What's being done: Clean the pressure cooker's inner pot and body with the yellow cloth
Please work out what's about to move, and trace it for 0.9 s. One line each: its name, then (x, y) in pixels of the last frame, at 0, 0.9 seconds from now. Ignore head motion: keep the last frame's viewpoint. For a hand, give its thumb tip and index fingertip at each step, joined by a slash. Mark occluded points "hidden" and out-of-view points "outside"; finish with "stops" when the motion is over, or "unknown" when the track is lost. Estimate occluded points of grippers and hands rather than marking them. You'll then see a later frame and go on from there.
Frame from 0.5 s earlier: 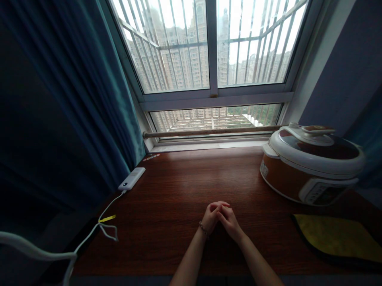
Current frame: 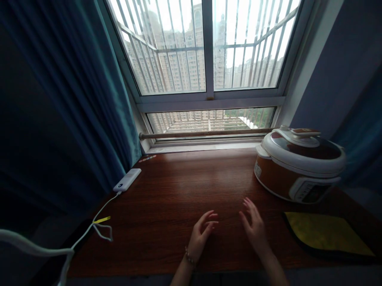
yellow cloth with black trim: (327, 234) (238, 232)
left hand: (213, 223)/(214, 212) (246, 268)/(240, 239)
right hand: (242, 214)/(244, 200) (244, 237)/(237, 226)

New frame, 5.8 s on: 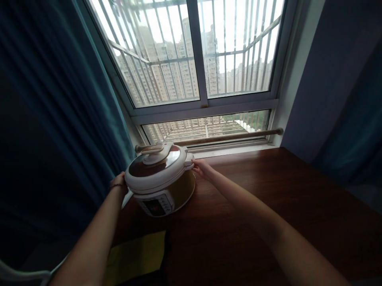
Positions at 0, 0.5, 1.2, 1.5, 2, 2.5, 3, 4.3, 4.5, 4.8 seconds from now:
right hand: (192, 159)/(189, 160) (236, 204)/(233, 205) (232, 215)/(227, 214) stops

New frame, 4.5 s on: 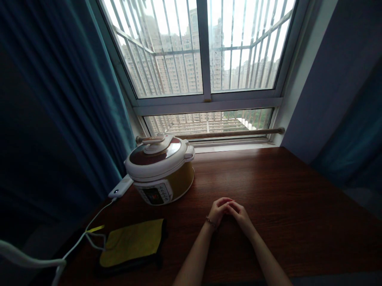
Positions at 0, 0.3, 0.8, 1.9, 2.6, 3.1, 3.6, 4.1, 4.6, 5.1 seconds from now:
left hand: (230, 204)/(231, 201) (230, 204)/(231, 201) (230, 204)/(232, 201) (230, 204)/(231, 201) (230, 204)/(232, 201) (230, 204)/(232, 201) (230, 204)/(232, 201) (230, 204)/(232, 201) (231, 203)/(232, 201) (185, 228)/(181, 219)

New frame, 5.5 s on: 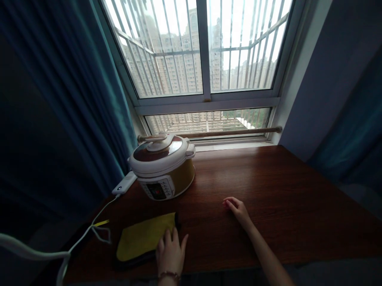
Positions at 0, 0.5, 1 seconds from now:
yellow cloth with black trim: (148, 238) (187, 235) (206, 231)
left hand: (184, 237)/(176, 229) (189, 241)/(188, 228) (198, 240)/(197, 227)
right hand: (226, 203)/(224, 202) (204, 236)/(197, 228) (219, 240)/(212, 230)

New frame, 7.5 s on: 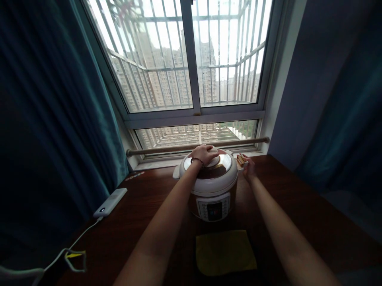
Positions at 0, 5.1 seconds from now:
pressure cooker lid: (208, 167) (140, 229)
left hand: (219, 154)/(213, 148) (101, 257)/(109, 248)
right hand: (244, 159)/(241, 155) (167, 229)/(166, 234)

